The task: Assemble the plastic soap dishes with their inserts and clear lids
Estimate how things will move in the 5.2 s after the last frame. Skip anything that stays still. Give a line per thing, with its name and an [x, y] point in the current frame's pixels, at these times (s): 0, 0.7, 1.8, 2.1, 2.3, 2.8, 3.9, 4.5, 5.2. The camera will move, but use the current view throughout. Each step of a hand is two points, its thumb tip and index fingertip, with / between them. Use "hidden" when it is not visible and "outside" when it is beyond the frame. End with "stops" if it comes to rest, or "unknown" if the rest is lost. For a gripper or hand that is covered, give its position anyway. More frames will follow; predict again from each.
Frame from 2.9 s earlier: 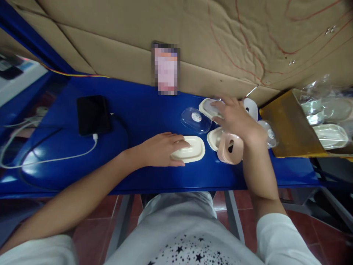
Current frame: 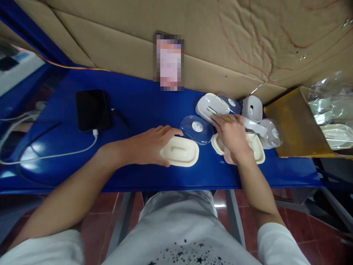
cream soap dish base: [180, 152] [182, 143] [182, 150] hidden hidden hidden hidden hidden hidden
grey slotted soap dish insert: [212, 109] [184, 132] [181, 140] [182, 131] [181, 131] [183, 135] [161, 124] [155, 123] [155, 123]
clear soap dish lid: [196, 130] [196, 130] [204, 118] [185, 124] [181, 128] [183, 132] [161, 122] [155, 120] [155, 120]
cream soap dish base: [220, 144] [220, 144] [220, 144] [220, 144] [220, 144] [220, 144] [220, 144] [207, 160] hidden
peach slotted soap dish insert: [234, 150] [234, 150] [234, 150] [234, 150] [234, 150] [234, 150] [240, 145] [237, 155] [212, 164]
left hand: [169, 162]/[182, 137] [174, 147]/[183, 113] [175, 156]/[181, 128] [180, 146]/[176, 104] [180, 147]/[181, 108] [179, 150]/[185, 118] [163, 134]/[161, 105] [210, 185]/[216, 181] [200, 178]/[211, 161]
right hand: [216, 123]/[211, 119] [198, 146]/[186, 144] [207, 130]/[207, 116] [198, 137]/[191, 123] [196, 142]/[182, 129] [191, 148]/[178, 135] [229, 155]/[236, 139] [226, 172]/[223, 158] [209, 186]/[204, 176]

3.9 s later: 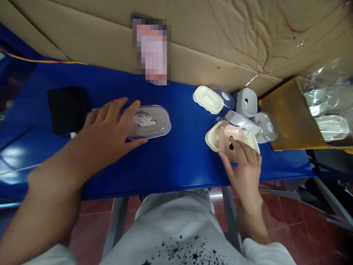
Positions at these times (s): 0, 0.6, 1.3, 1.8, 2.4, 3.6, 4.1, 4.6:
grey slotted soap dish insert: [148, 123] [140, 121] stops
clear soap dish lid: [148, 121] [140, 118] stops
cream soap dish base: [217, 137] [202, 160] hidden hidden hidden hidden hidden hidden
peach slotted soap dish insert: [232, 142] [227, 152] [202, 163] [194, 143] [191, 145] [189, 142] [189, 143] [192, 132]
clear soap dish lid: hidden [234, 138] [234, 138] [220, 130] [192, 144] [188, 140] [189, 141] [191, 130]
left hand: [150, 134]/[145, 102] [203, 183]/[211, 178] [194, 176]/[203, 160] [185, 156]/[193, 142] [186, 163]/[193, 123] [183, 156]/[191, 123] [184, 159]/[193, 126] [182, 144]/[192, 133]
right hand: [222, 152]/[229, 136] [220, 169]/[217, 155] [203, 184]/[196, 175] [213, 141]/[215, 125] [203, 161]/[191, 153] [192, 158]/[182, 146] [194, 158]/[184, 145] [215, 134]/[213, 116]

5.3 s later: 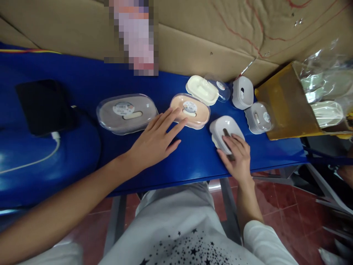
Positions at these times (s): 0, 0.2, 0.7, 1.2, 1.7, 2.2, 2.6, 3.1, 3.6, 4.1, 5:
peach slotted soap dish insert: [190, 112] [188, 109] [180, 104] [180, 104] [180, 104] [180, 104] [180, 104] [180, 104] [180, 104] [186, 105] [222, 124]
clear soap dish lid: [190, 109] [188, 106] [180, 101] [180, 101] [180, 101] [180, 101] [180, 101] [180, 101] [180, 101] [185, 102] [223, 122]
grey slotted soap dish insert: [227, 135] [208, 146] [205, 150] [195, 149] [187, 140] [187, 134] [186, 133] [184, 134] [183, 134] [186, 138] [177, 103]
clear soap dish lid: [220, 89] [220, 89] [220, 89] [220, 89] [222, 106] [203, 123] [188, 131] [186, 132] [185, 131] [188, 135] [177, 100]
left hand: [176, 139]/[189, 121] [181, 145]/[193, 126] [186, 157]/[199, 144] [184, 160]/[184, 150] [180, 155]/[182, 142] [183, 151]/[184, 110] [183, 151]/[186, 113] [182, 152]/[189, 119] [183, 150]/[189, 119] [177, 150]/[183, 132] [177, 118]/[178, 104]
right hand: [219, 150]/[223, 137] [205, 164]/[204, 150] [209, 169]/[205, 157] [220, 113]/[215, 99] [214, 117]/[221, 97] [204, 142]/[203, 115] [191, 150]/[186, 127] [191, 150]/[178, 136] [190, 152]/[180, 132] [206, 127]/[197, 110] [238, 119]/[232, 115]

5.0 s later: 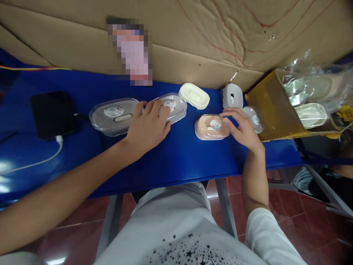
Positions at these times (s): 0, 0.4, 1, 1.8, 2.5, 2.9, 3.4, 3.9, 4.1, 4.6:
peach slotted soap dish insert: [213, 127] [218, 131] [218, 131] [218, 131] [218, 131] [218, 131] [218, 131] [218, 131] [218, 131] [228, 122]
clear soap dish lid: [214, 125] [219, 129] [219, 129] [219, 129] [219, 129] [219, 129] [219, 129] [219, 129] [219, 129] [229, 119]
cream soap dish base: [194, 96] [195, 96] [211, 117] hidden hidden hidden hidden hidden hidden hidden
grey slotted soap dish insert: [233, 97] [233, 98] [250, 101] [178, 158] [179, 155] [179, 156] [179, 157] [181, 158] [181, 158] [197, 122]
clear soap dish lid: hidden hidden [225, 103] [225, 103] [225, 101] [218, 109] [179, 156] [180, 157] [181, 156] [197, 119]
left hand: [169, 123]/[171, 110] [197, 105]/[203, 102] [209, 133]/[214, 133] [169, 171]/[176, 156] [168, 169]/[175, 157] [172, 170]/[176, 155] [171, 172]/[166, 141] [171, 171]/[170, 144] [171, 171]/[170, 144] [146, 152]/[147, 134]
right hand: [225, 122]/[221, 119] [226, 110]/[232, 99] [250, 122]/[248, 114] [191, 177]/[178, 167] [216, 104]/[227, 94] [211, 134]/[221, 101] [186, 175]/[172, 157] [186, 177]/[176, 159] [184, 178]/[178, 157] [206, 136]/[202, 117]

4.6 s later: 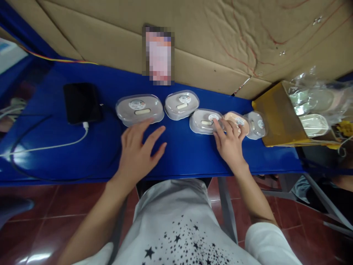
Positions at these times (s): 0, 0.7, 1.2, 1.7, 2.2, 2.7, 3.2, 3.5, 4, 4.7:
grey slotted soap dish insert: [140, 112] [170, 146] [182, 153] [196, 154] [211, 151] [221, 142] [237, 136] stops
clear soap dish lid: [140, 108] [163, 131] [181, 128] [177, 139] stops
peach slotted soap dish insert: [237, 124] [247, 121] [247, 121] [247, 121] [247, 121] [247, 121] [236, 116] [233, 110] [243, 101] [242, 100]
clear soap dish lid: [238, 121] [233, 104] stops
grey slotted soap dish insert: [181, 105] [181, 105] [181, 105] [181, 105] [181, 105] [181, 105] [186, 100] [188, 112] [189, 113] [189, 110]
grey slotted soap dish insert: [207, 122] [205, 119] [205, 119] [208, 132] [208, 123] [219, 105] [216, 96] stops
clear soap dish lid: [207, 119] [206, 116] [215, 113] [230, 100] [230, 100] [230, 100] hidden hidden hidden hidden
left hand: [163, 144]/[166, 127] [160, 141]/[162, 128] [177, 147]/[180, 131] [194, 168]/[203, 156] [205, 165]/[210, 156] [205, 153]/[215, 149] [189, 112]/[188, 98] [186, 110]/[184, 100] [189, 114]/[188, 110] [194, 124]/[191, 115]
right hand: [215, 135]/[214, 117] [239, 109]/[234, 101] [216, 120]/[213, 109] [208, 132]/[202, 127] [210, 133]/[202, 125] [220, 118]/[215, 107] [229, 125]/[229, 117] [234, 117]/[231, 111] [233, 114]/[230, 112] [237, 113]/[232, 114]

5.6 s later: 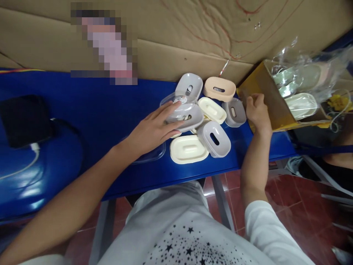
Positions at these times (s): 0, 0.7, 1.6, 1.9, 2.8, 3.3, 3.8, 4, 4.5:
cream soap dish base: [189, 149] [189, 149] [189, 149] [189, 149] [189, 149] [208, 158] [213, 98] [214, 94] [209, 94]
grey slotted soap dish insert: [215, 139] [215, 139] [215, 139] [215, 139] [227, 115] [236, 118] stops
clear soap dish lid: [146, 150] [146, 150] [146, 150] [147, 142] [196, 114] [202, 110] [202, 110] [202, 110] [203, 103]
clear soap dish lid: [174, 102] [174, 102] [174, 102] [174, 102] [174, 102] [129, 113] [143, 123] [148, 106] [165, 120]
grey slotted soap dish insert: [234, 113] [235, 107] [224, 88] [232, 93] [237, 92] stops
left hand: [179, 132]/[185, 125] [173, 130]/[173, 134] [183, 147]/[186, 143] [165, 147]/[166, 136] [200, 118]/[205, 105] [129, 131]/[133, 118] [149, 132]/[133, 105] [163, 122]/[142, 87] [177, 132]/[173, 110]

